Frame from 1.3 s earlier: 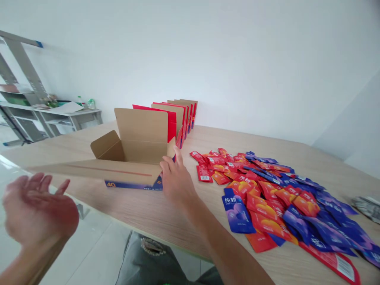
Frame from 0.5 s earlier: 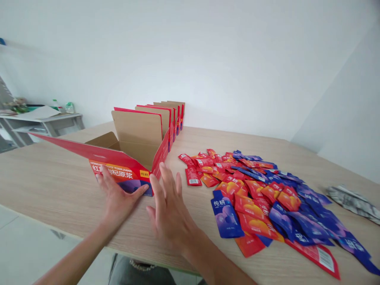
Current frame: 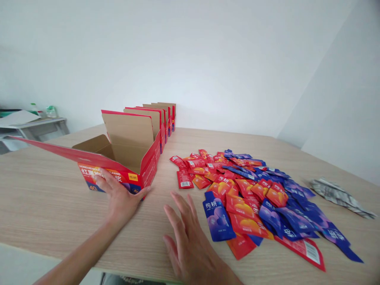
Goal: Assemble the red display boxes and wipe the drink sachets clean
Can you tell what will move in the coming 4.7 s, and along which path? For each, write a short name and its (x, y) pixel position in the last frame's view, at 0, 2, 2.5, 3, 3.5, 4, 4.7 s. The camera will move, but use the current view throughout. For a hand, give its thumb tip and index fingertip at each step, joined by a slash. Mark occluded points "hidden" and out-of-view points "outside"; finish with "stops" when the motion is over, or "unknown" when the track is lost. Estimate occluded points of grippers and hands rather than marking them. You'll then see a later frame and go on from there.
open red display box: (116, 161) (104, 160) (111, 162) stops
pile of red and blue sachets: (252, 192) (252, 192) (252, 192) (250, 192) (231, 175) (217, 163) (223, 165)
blue drink sachet: (218, 219) (218, 219) (218, 219) (208, 201) (192, 180) (183, 171) (185, 177)
left hand: (149, 183)/(101, 170) (138, 203)/(94, 176) (164, 213)/(129, 186) (259, 266)/(241, 200) (224, 212)/(218, 180) (208, 191)/(204, 170) (217, 195)/(214, 184)

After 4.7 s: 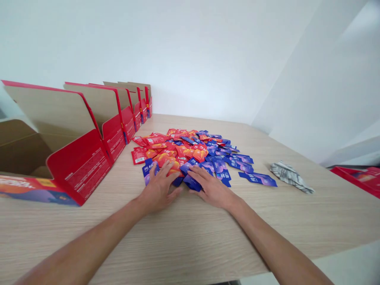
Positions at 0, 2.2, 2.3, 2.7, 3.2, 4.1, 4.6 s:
grey striped cloth: (290, 176) hidden hidden (150, 163) (163, 154) (169, 154) (154, 164)
blue drink sachet: (149, 170) hidden hidden hidden (131, 168) stops
left hand: (181, 188)/(181, 175) (152, 159)/(157, 154) (151, 159)/(158, 156) (141, 157)/(157, 152) (156, 163)/(166, 159) (152, 158)/(152, 155) (161, 161)/(159, 155)

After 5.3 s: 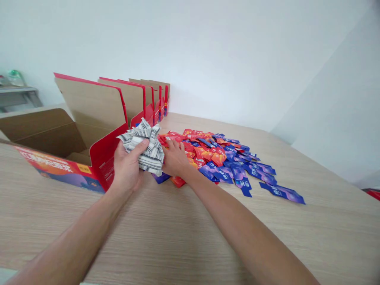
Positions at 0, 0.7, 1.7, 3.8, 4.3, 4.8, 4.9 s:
grey striped cloth: (145, 145) (153, 157) (186, 173) (196, 182) (195, 179) (164, 161) (159, 158)
pile of red and blue sachets: (211, 157) (206, 152) (233, 169) hidden hidden (248, 179) (248, 179)
left hand: (151, 139)/(141, 132) (158, 152)/(149, 152) (188, 164)/(182, 161) (199, 174)/(194, 170) (199, 170)/(192, 166) unknown
right hand: (158, 163)/(159, 147) (152, 135)/(160, 131) (183, 161)/(177, 150) unknown

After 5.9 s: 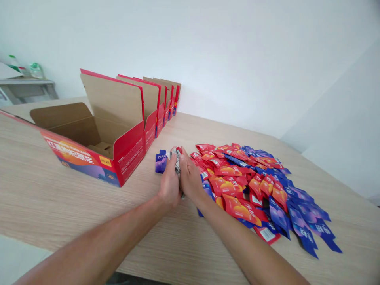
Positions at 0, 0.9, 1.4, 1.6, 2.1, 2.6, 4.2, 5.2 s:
grey striped cloth: (177, 164) (166, 163) (162, 158) (161, 152) (168, 159) (181, 172) hidden (186, 185)
blue drink sachet: (206, 194) (206, 194) (206, 194) (206, 194) (206, 194) (203, 186) (186, 172) (174, 159)
red drink sachet: (179, 151) (170, 161) (185, 152) (182, 149) (175, 150) (165, 150) stops
left hand: (175, 152)/(181, 151) (164, 148)/(172, 155) (151, 140)/(162, 142) (145, 131)/(158, 137) (158, 140)/(168, 142) (170, 153)/(184, 155) unknown
right hand: (180, 155)/(178, 146) (171, 169)/(170, 159) (189, 153)/(187, 159) (179, 147)/(178, 149) (193, 198)/(188, 168) (206, 197)/(198, 182) (175, 189)/(181, 167) (163, 149)/(159, 148)

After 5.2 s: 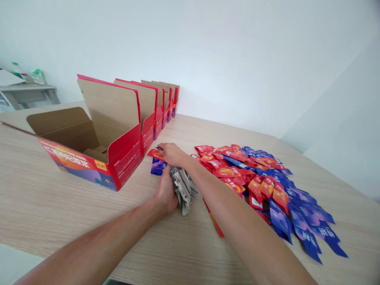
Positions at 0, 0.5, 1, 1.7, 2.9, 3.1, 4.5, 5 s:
grey striped cloth: (183, 188) (186, 184) (181, 177) (177, 173) (169, 174) (169, 175) (184, 202) (190, 188)
blue drink sachet: (168, 162) (161, 154) stops
red drink sachet: hidden hidden hidden (194, 159) (174, 165) (175, 166) (148, 164) (145, 169)
left hand: (175, 163)/(185, 162) (172, 162)/(189, 163) (166, 158)/(183, 158) (161, 156)/(178, 153) (161, 155)/(172, 154) (163, 156)/(173, 159) (181, 170)/(185, 164) (180, 166)/(195, 173)
right hand: (161, 152)/(157, 151) (168, 154)/(169, 149) unknown

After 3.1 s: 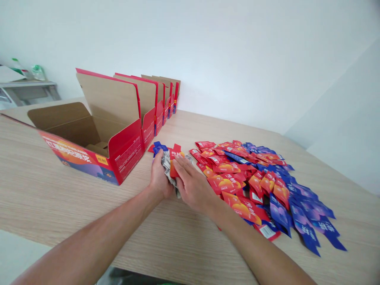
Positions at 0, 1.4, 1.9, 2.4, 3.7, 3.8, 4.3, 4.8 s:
grey striped cloth: (169, 169) (185, 196) (190, 183) (187, 177) (179, 183) (179, 182) (176, 177) (192, 187)
red drink sachet: (175, 161) (149, 159) (146, 164) stops
red drink sachet: hidden hidden (222, 166) hidden (187, 166) (184, 165) (182, 171) (173, 147)
left hand: (164, 152)/(173, 154) (182, 165)/(185, 159) (180, 161)/(195, 168) (175, 157)/(191, 162) (173, 156)/(188, 158) (171, 155)/(184, 159) (171, 155)/(181, 160) (192, 166)/(196, 165)
right hand: (178, 177)/(171, 160) (149, 163)/(152, 162) (220, 168)/(218, 159) unknown

